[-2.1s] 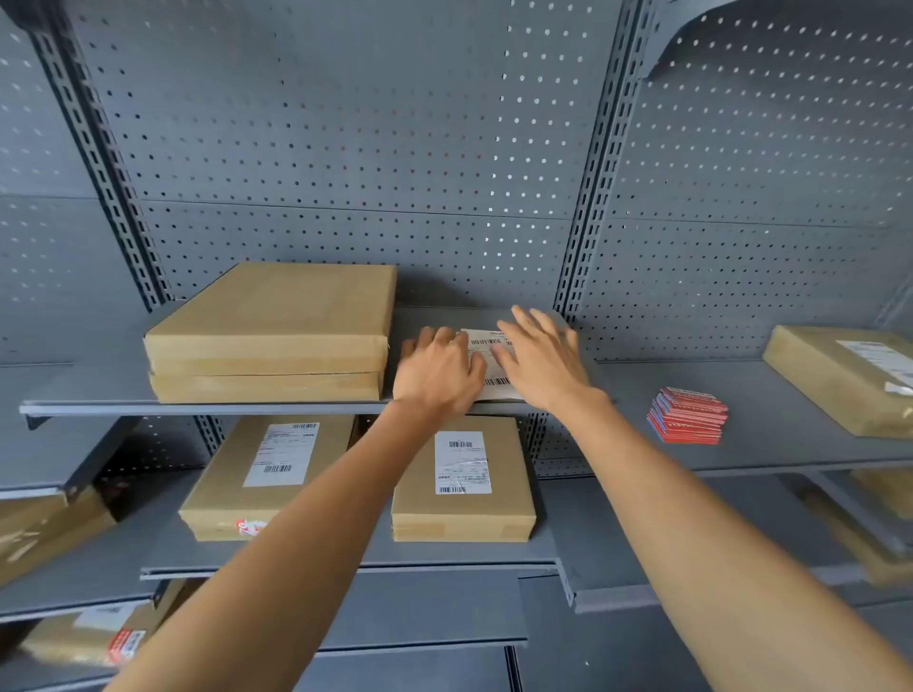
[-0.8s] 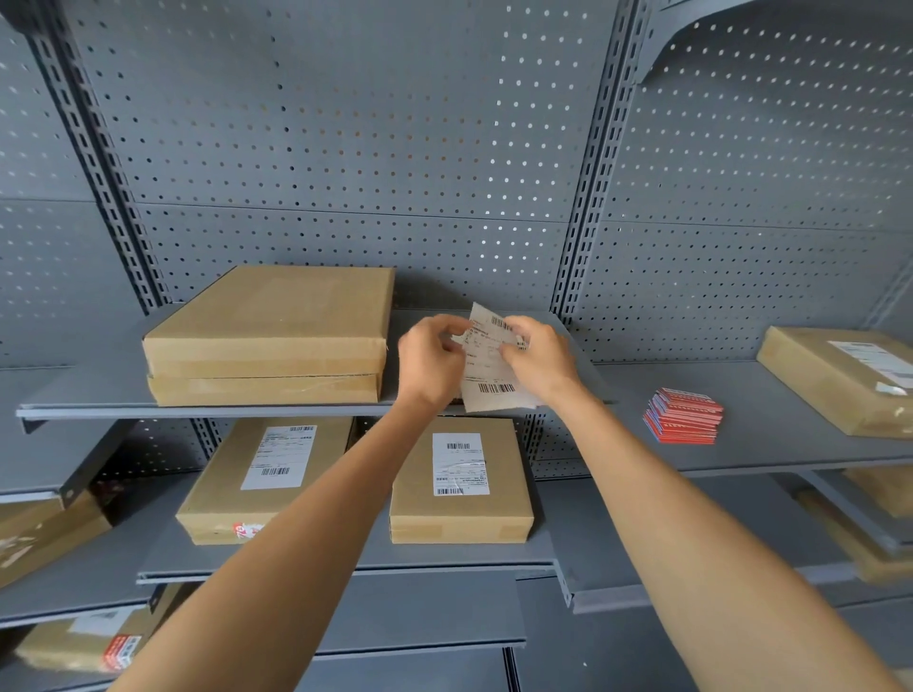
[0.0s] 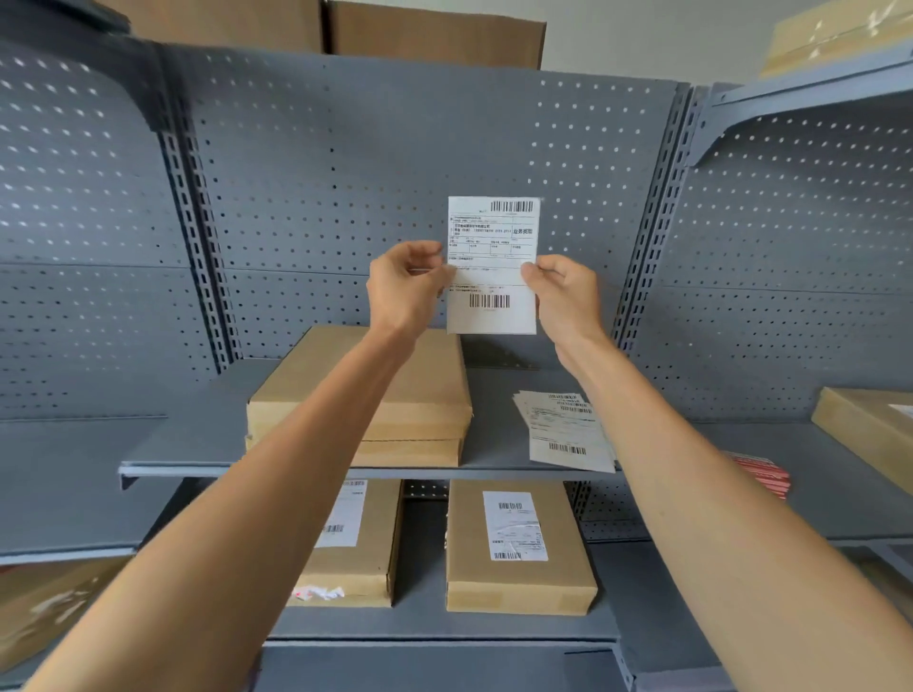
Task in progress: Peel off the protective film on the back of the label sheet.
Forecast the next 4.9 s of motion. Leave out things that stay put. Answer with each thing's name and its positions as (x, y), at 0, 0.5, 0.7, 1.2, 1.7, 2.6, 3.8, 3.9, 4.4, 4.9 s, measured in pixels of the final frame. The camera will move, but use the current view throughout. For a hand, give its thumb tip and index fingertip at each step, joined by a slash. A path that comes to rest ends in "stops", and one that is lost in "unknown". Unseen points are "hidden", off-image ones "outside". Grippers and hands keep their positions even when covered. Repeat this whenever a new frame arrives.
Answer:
white printed label sheet: (492, 265) (397, 210) (381, 209) (373, 249) (350, 290) (366, 233) (389, 216) (389, 216) (385, 221) (386, 231)
translucent protective backing film: hidden hidden hidden hidden hidden (216, 216) (231, 242) (232, 248) (185, 284) (133, 362)
left hand: (447, 270)/(438, 256) (354, 267)/(362, 282) (331, 271)/(345, 279) (321, 269)/(338, 278) (328, 256)/(341, 263) (316, 270)/(325, 275) (252, 302)/(265, 310) (246, 306)/(259, 313) (206, 321)/(209, 334) (211, 346)/(195, 360)
right hand: (527, 270)/(519, 270) (440, 221)/(430, 217) (426, 218)/(418, 213) (399, 235)/(418, 216) (336, 257)/(336, 262) (415, 217)/(404, 228) (457, 183)/(440, 189) (459, 184)/(441, 190) (452, 189)/(435, 194) (435, 198)/(419, 202)

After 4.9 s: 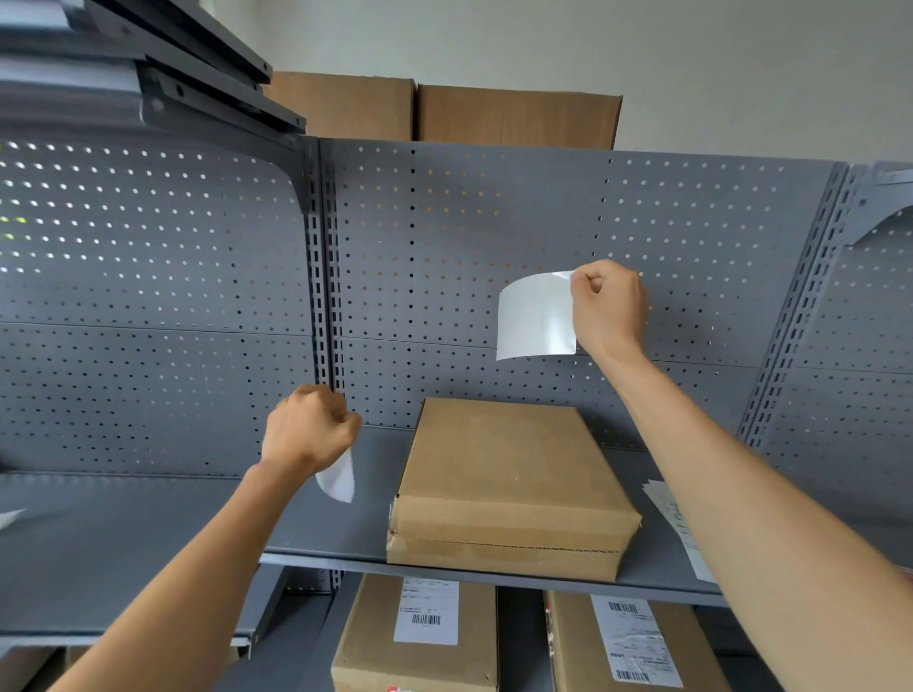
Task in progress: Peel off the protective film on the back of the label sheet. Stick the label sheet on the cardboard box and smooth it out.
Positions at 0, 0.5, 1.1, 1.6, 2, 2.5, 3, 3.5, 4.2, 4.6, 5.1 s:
white printed label sheet: (536, 315) (531, 317) (484, 275) (504, 299) (499, 311) (507, 369) (502, 421) (502, 436) (501, 441) (504, 445) (501, 453)
translucent protective backing film: (337, 474) (393, 466) stops
left hand: (343, 423)/(327, 437) (390, 382)/(391, 393) (476, 268)/(481, 294) (461, 296)/(470, 308) (455, 313)/(461, 326) (462, 367)/(456, 385) (461, 409)/(452, 425) (464, 426)/(452, 439) (467, 430)/(456, 438) (494, 384)/(459, 373) (489, 400)/(459, 405)
right hand: (589, 283)/(569, 285) (582, 282)/(563, 286) (504, 297)/(500, 301) (544, 307)/(559, 283) (546, 312)/(538, 323) (553, 360)/(566, 377) (546, 411)/(566, 418) (540, 426)/(555, 438) (534, 440)/(549, 446) (510, 391)/(540, 384) (496, 403)/(535, 411)

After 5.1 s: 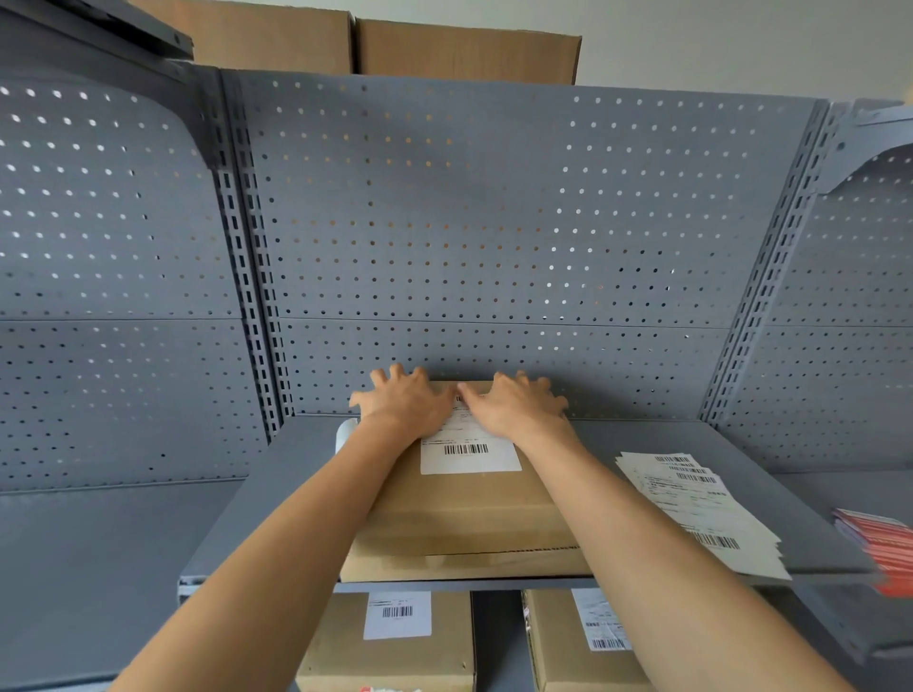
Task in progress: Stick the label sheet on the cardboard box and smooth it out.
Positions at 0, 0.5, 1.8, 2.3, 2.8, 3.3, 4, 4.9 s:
left hand: (451, 382)/(418, 387) (428, 387)/(421, 387) (453, 401)/(427, 399) (422, 398)/(419, 414) (455, 415)/(434, 403) (420, 417)/(422, 413) (448, 429)/(435, 398) (458, 433)/(439, 400)
right hand: (459, 385)/(502, 388) (484, 386)/(501, 392) (470, 397)/(496, 393) (503, 394)/(500, 381) (462, 412)/(494, 395) (498, 409)/(494, 393) (468, 426)/(487, 416) (462, 436)/(487, 421)

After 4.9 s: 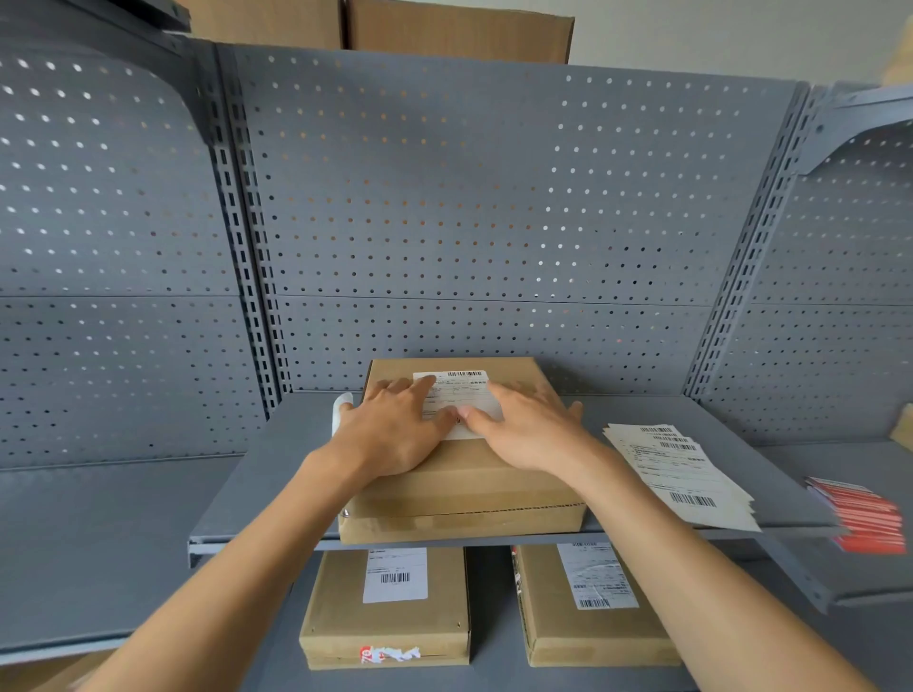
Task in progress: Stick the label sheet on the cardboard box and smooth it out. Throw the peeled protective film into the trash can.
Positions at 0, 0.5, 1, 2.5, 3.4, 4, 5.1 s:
left hand: (454, 401)/(435, 372) (430, 415)/(431, 379) (470, 414)/(440, 381) (447, 379)/(439, 360) (456, 396)/(451, 380) (441, 391)/(448, 395) (435, 394)/(430, 382)
right hand: (458, 404)/(481, 392) (494, 405)/(489, 380) (466, 414)/(485, 386) (467, 379)/(466, 359) (481, 387)/(485, 369) (509, 387)/(503, 368) (481, 391)/(485, 366)

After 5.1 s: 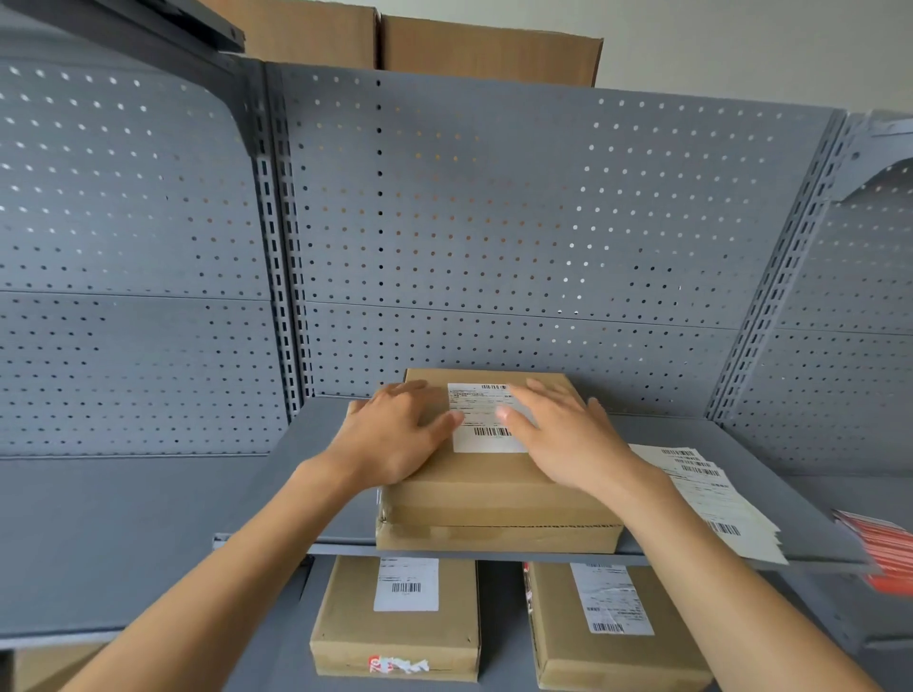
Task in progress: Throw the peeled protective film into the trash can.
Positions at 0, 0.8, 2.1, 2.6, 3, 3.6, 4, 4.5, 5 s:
white printed label sheet: (485, 417) (502, 407) (502, 407) (502, 407) hidden hidden hidden hidden hidden
translucent protective backing film: (368, 418) (368, 418) (260, 356) (49, 394) outside outside outside outside outside
left hand: (459, 405)/(453, 394) (363, 436)/(344, 442) (220, 357)/(216, 359) (8, 410)/(7, 384) outside outside outside outside outside
right hand: (505, 405)/(509, 380) (365, 372)/(361, 356) (295, 345)/(285, 313) (116, 369)/(105, 344) outside outside outside outside outside

